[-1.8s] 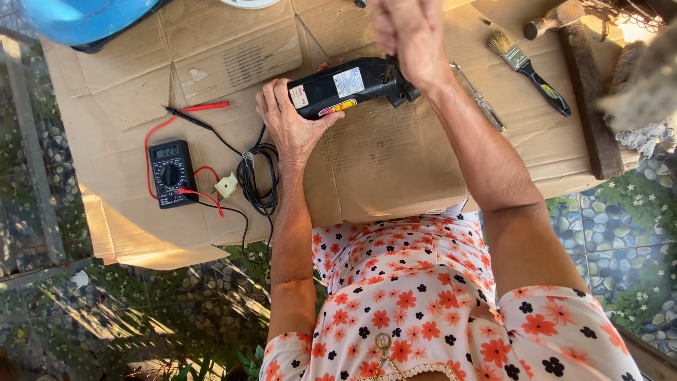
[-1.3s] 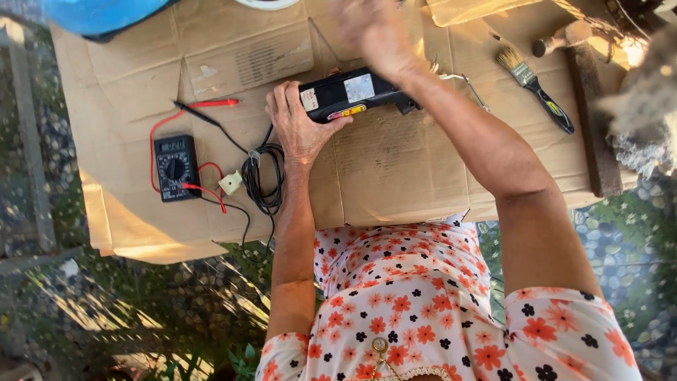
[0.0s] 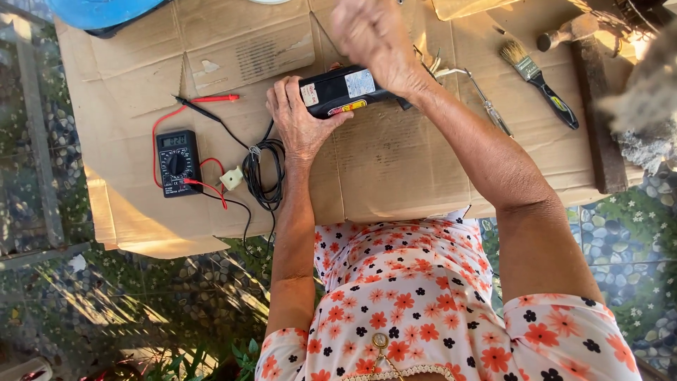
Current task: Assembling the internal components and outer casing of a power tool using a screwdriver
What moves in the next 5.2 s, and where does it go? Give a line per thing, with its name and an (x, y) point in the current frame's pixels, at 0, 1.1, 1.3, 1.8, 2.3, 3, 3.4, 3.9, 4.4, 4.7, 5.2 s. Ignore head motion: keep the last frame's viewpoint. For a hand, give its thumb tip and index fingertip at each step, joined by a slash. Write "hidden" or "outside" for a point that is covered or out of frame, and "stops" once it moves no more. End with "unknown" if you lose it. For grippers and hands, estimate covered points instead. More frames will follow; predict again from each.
black plastic tool housing with orange knob: (354, 89) (348, 98) (350, 91) (355, 88) (355, 90) (356, 98) (359, 108) (366, 131) (368, 134) (367, 137) (352, 100)
black-handled screwdriver: hidden hidden hidden (455, 76) (438, 100) (465, 113) (463, 120) (468, 138) (465, 147) (460, 160) (448, 148)
left hand: (356, 113)/(299, 80) (353, 116)/(299, 83) (355, 114)/(299, 82) (356, 113)/(298, 83) (355, 119)/(295, 72) (335, 132)/(304, 96) (333, 137)/(306, 102) (332, 134)/(315, 118) (338, 165)/(323, 112) (331, 168)/(325, 107) (334, 140)/(311, 92)
right hand: (344, 23)/(341, 37) (298, 24)/(319, 49) (324, 7)/(321, 20) (462, 56)/(471, 64) (440, 110)/(453, 97) (471, 119)/(477, 113) (466, 127)/(473, 119) (473, 144)/(481, 134) (469, 153)/(476, 141) (464, 164)/(469, 153) (453, 152)/(459, 143)

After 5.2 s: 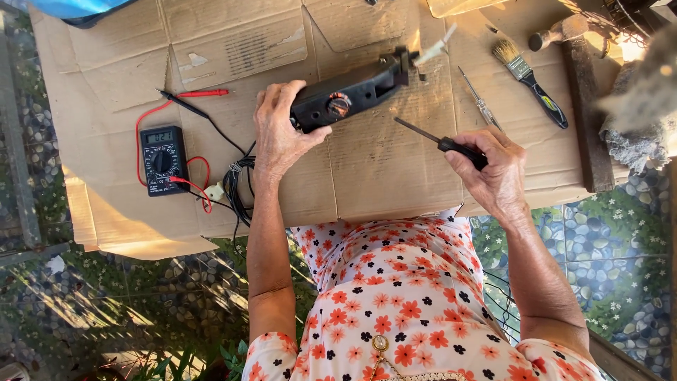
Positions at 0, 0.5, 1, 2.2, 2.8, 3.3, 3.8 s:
black plastic tool housing with orange knob: (348, 94) (356, 94) (354, 93) (358, 94) (355, 90) (349, 79) (348, 82)
black-handled screwdriver: (444, 144) (425, 120) (418, 111) (415, 103) (413, 94) (417, 89) (418, 96)
left hand: (329, 135)/(306, 84) (337, 135)/(310, 90) (338, 136)/(311, 90) (343, 137)/(317, 95) (343, 132)/(314, 93) (338, 118)/(305, 82) (337, 122)/(302, 76)
right hand: (449, 148)/(455, 139) (431, 125)/(438, 114) (425, 113)/(432, 115) (432, 125)/(427, 98) (426, 105)/(422, 97) (432, 95)/(434, 89) (444, 100)/(442, 113)

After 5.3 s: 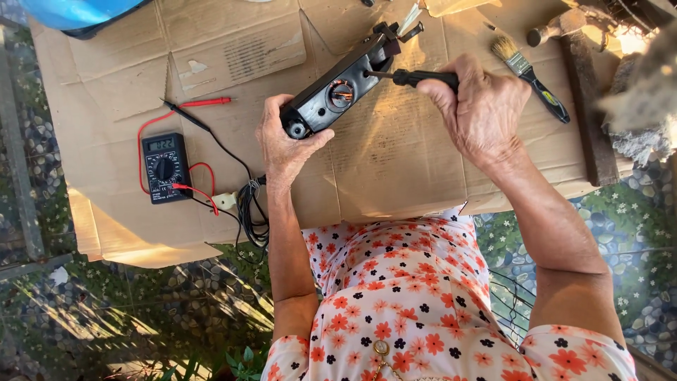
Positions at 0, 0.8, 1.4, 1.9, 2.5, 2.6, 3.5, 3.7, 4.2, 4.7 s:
black-handled screwdriver: (410, 77) (409, 77) (403, 83) (434, 82) (405, 129) (397, 128) (393, 122) (390, 123) (394, 119) (389, 124)
left hand: (330, 132)/(294, 101) (329, 131)/(293, 100) (331, 129)/(293, 98) (338, 125)/(294, 84) (340, 129)/(298, 87) (341, 129)/(298, 87) (336, 134)/(295, 93) stops
right hand: (424, 79)/(448, 72) (420, 70)/(438, 67) (412, 94)/(421, 73) (457, 87)/(465, 75) (425, 147)/(435, 127) (411, 148)/(419, 128) (427, 140)/(433, 118) (417, 145)/(429, 124) (426, 129)/(435, 114) (416, 146)/(426, 120)

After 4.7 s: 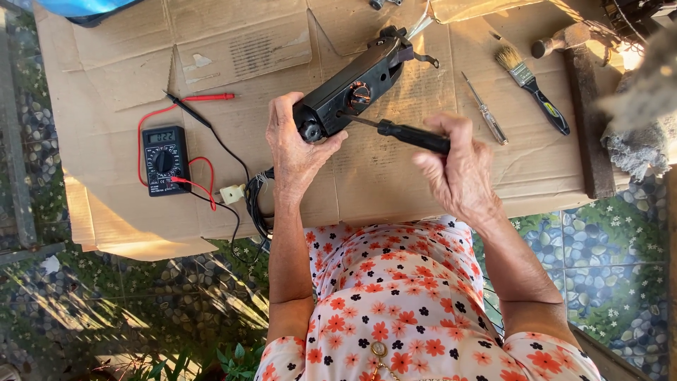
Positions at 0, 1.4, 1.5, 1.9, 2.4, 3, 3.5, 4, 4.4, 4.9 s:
black-handled screwdriver: (395, 130) (397, 132) (394, 129) (393, 128) (389, 133) (392, 128) (390, 128) (385, 137) (425, 127) (433, 116)
right hand: (420, 154)/(431, 128) (427, 143)/(434, 130) (420, 147)/(430, 129) (417, 140)/(427, 126) (408, 152)/(423, 131) (417, 137)/(420, 124) (415, 145)/(426, 126) (402, 159)/(409, 132) (463, 133)/(455, 129) (450, 128)/(457, 111)

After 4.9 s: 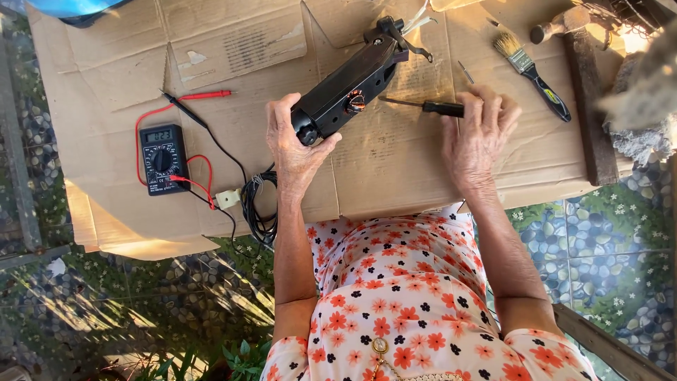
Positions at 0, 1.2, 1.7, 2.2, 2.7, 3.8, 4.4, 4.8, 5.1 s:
black-handled screwdriver: (429, 107) (434, 96) (434, 96) (434, 96) (435, 99) (434, 94) (416, 96) (413, 104) (411, 104)
right hand: (447, 119)/(454, 101) (362, 98)/(368, 130) (365, 101)/(359, 130) (368, 98)/(357, 133) (465, 116)/(473, 101) (469, 106)/(470, 93) (440, 115)/(440, 101) (431, 127)/(443, 106) (442, 109)/(444, 114)

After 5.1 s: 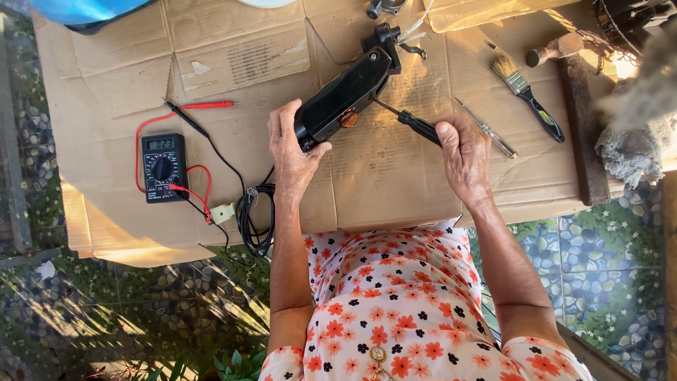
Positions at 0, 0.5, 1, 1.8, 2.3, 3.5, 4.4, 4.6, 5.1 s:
black-handled screwdriver: (410, 121) (412, 127) (414, 126) (411, 127) (415, 136) (428, 139) (390, 154) (390, 154) (384, 156)
left hand: (330, 146)/(300, 102) (340, 142)/(304, 100) (325, 134)/(305, 102) (328, 136)/(305, 103) (333, 139)/(307, 104) (334, 137)/(306, 104) (344, 142)/(311, 104) stops
right hand: (440, 126)/(443, 131) (431, 138)/(438, 125) (425, 148)/(439, 129) (433, 141)/(439, 140) (439, 154)/(442, 152) (458, 147)/(459, 141) (424, 162)/(424, 153) (423, 161)/(423, 152) (418, 165)/(416, 168)

